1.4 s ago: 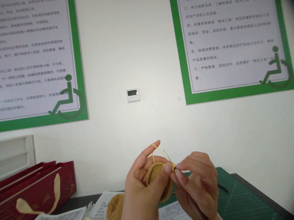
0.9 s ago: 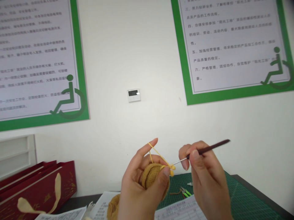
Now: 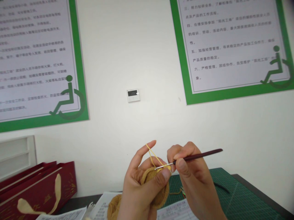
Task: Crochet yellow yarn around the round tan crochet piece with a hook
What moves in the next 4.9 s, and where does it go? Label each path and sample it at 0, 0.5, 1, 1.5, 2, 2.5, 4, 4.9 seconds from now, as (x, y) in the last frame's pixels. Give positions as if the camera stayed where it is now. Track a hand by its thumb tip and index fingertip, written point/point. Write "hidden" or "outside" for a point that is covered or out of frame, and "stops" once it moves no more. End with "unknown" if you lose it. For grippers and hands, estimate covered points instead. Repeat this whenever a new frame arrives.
round tan crochet piece: (155, 186) (165, 196) (155, 194) (155, 187) (156, 189) stops
dark-handled crochet hook: (191, 158) (218, 192) (188, 154) (196, 155) (206, 154) (221, 166) (202, 149) (205, 152)
yellow yarn strand: (154, 155) (165, 160) (164, 165) (156, 155) (160, 158) stops
left hand: (173, 167)/(153, 142) (183, 180)/(171, 149) (182, 184)/(170, 155) (175, 171)/(158, 145) (174, 172)/(161, 151) (174, 172)/(162, 149) stops
right hand: (179, 157)/(179, 162) (194, 184)/(191, 187) (187, 148)/(186, 168) (185, 159)/(183, 160) (196, 161)/(191, 162) (196, 171)/(192, 168) (190, 153)/(186, 155) (192, 159)/(189, 161)

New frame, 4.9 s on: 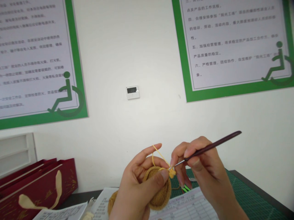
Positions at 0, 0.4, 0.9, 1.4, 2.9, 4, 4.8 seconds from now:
round tan crochet piece: (158, 188) (158, 188) (158, 187) (165, 194) (157, 178) (161, 187) (157, 182)
dark-handled crochet hook: (206, 149) (221, 168) (222, 190) (185, 185) (189, 152) (222, 186) (184, 151)
yellow yarn strand: (160, 154) (159, 154) (158, 153) (158, 154) (152, 149) (158, 151) (160, 153)
left hand: (173, 167)/(161, 145) (173, 167)/(161, 145) (170, 165)/(159, 145) (173, 169)/(162, 144) (170, 160)/(153, 137) (181, 172)/(157, 135) (179, 171)/(160, 136)
right hand: (193, 156)/(189, 158) (189, 171)/(185, 172) (181, 180)/(175, 186) (179, 181)/(175, 180) (177, 150)/(180, 158) (196, 178)/(194, 174) (181, 144)/(181, 163)

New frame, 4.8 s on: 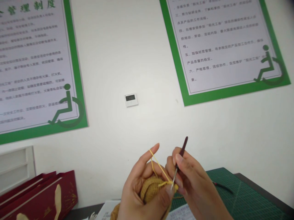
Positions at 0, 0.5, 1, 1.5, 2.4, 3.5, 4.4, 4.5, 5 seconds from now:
round tan crochet piece: (155, 192) (165, 191) (170, 186) (169, 184) (167, 184) (164, 183) (171, 177) stops
dark-handled crochet hook: (180, 159) (191, 158) (192, 155) (201, 152) (208, 160) (203, 156) (198, 154) (193, 153) (181, 152)
left hand: (175, 180)/(158, 144) (172, 177)/(152, 144) (171, 176)/(151, 145) (171, 179)/(153, 148) (174, 181)/(153, 149) (169, 174)/(147, 150) (170, 174)/(153, 148) stops
right hand: (177, 151)/(179, 170) (181, 162)/(177, 164) (186, 159)/(181, 163) (200, 158)/(190, 161) (202, 168)/(193, 169) (194, 159)/(187, 163) (189, 155)/(183, 159) (187, 153)/(182, 157) (181, 147)/(177, 155)

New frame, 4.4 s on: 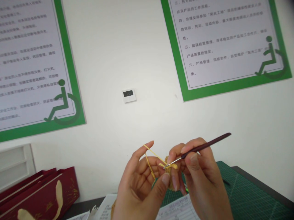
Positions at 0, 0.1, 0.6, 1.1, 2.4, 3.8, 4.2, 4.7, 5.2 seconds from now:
round tan crochet piece: (170, 173) (170, 173) (169, 173) (171, 176) (170, 169) (159, 174) (161, 169) (161, 172) (160, 174)
dark-handled crochet hook: (198, 149) (193, 148) (180, 147) (192, 148) (192, 147) (199, 148) (206, 149) (210, 154) (209, 154)
left hand: (169, 170)/(151, 144) (170, 169)/(151, 144) (167, 169)/(151, 146) (169, 169)/(151, 147) (171, 167)/(146, 143) stops
right hand: (189, 150)/(182, 154) (187, 147)/(181, 152) (181, 142)/(176, 150) (187, 146)/(181, 152) (188, 146)/(183, 153) (189, 148)/(185, 154) (193, 152)/(187, 156) (195, 157)/(191, 159) (195, 157)/(189, 159)

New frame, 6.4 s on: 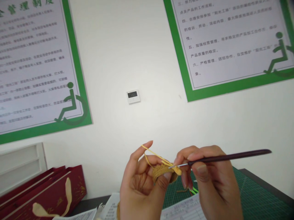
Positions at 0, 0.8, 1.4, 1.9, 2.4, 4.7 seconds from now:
round tan crochet piece: (165, 172) (165, 174) (166, 175) (165, 174) (164, 176) (170, 183)
dark-handled crochet hook: (216, 158) (216, 158) (216, 158) (217, 159) (221, 163) (205, 196)
left hand: (171, 168)/(150, 144) (172, 169)/(150, 144) (173, 169)/(151, 145) (171, 170)/(149, 146) (170, 172)/(149, 149) (178, 173)/(153, 146)
right hand: (197, 162)/(192, 164) (197, 161)/(191, 162) (199, 160)/(193, 162) (201, 162)/(194, 163) (203, 166)/(197, 165) (199, 194)/(202, 193)

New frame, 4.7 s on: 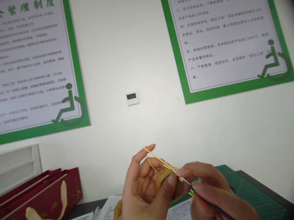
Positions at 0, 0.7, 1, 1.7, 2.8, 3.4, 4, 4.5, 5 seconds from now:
round tan crochet piece: (169, 183) (173, 186) (176, 186) (163, 183) (161, 176) (163, 186) (166, 183) (165, 189) (165, 186)
dark-handled crochet hook: (202, 194) (213, 195) (214, 190) (203, 178) (203, 194) (198, 179) (196, 195) (190, 152) (186, 154)
yellow yarn strand: (158, 158) (157, 157) (158, 156) (149, 155) (147, 156) (150, 155) (150, 157) (152, 159) (153, 157)
left hand: (177, 173)/(153, 147) (179, 174)/(152, 144) (180, 176)/(152, 145) (164, 166)/(142, 145) (160, 164)/(141, 147) (163, 167)/(145, 144) (169, 167)/(140, 143) (167, 169)/(146, 144) (167, 167)/(149, 144)
right hand: (197, 193)/(199, 191) (198, 191)/(197, 183) (195, 184)/(194, 178) (173, 172)/(173, 170) (171, 174)/(165, 175) (173, 175)/(172, 175) (182, 182)/(178, 181) (186, 147)/(182, 163) (180, 154)/(175, 159)

